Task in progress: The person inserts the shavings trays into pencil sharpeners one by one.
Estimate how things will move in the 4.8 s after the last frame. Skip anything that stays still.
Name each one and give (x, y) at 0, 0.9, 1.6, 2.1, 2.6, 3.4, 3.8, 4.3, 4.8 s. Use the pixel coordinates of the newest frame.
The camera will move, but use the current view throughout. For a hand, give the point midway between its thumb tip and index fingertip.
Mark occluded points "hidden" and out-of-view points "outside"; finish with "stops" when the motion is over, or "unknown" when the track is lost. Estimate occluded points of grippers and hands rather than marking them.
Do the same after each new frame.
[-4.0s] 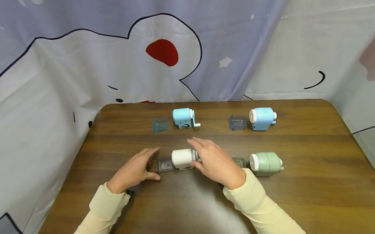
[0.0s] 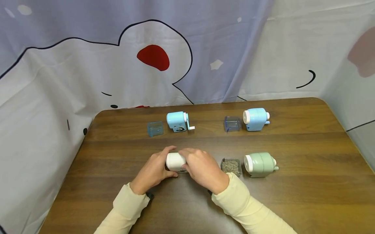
clear tray filled with shavings: (231, 167) (231, 167) (231, 167) (232, 167) (232, 166) (240, 165) (242, 166) (245, 166) (247, 168)
left hand: (175, 160) (199, 151) (228, 166) (224, 166) (224, 165) (231, 166) (234, 166) (238, 165) (241, 166)
right hand: (179, 159) (227, 148) (255, 161) (258, 160) (261, 162) stops

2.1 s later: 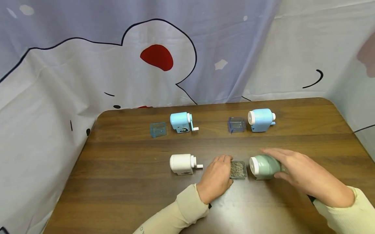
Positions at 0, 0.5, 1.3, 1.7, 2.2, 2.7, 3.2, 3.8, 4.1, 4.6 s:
clear tray filled with shavings: (238, 170) (239, 169) (247, 168) (249, 169) (251, 169) (254, 171) (254, 173) (256, 174) hidden hidden
left hand: (228, 168) (229, 167) (236, 168) (239, 168) (243, 167) (247, 168) (250, 168) (251, 168) (253, 166) (254, 166)

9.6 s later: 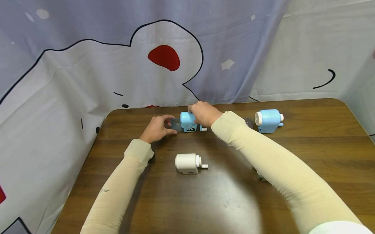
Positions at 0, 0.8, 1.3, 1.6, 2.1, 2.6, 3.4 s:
left hand: (175, 125) (178, 125) (179, 125) (179, 125) (182, 125) (184, 126) (183, 123)

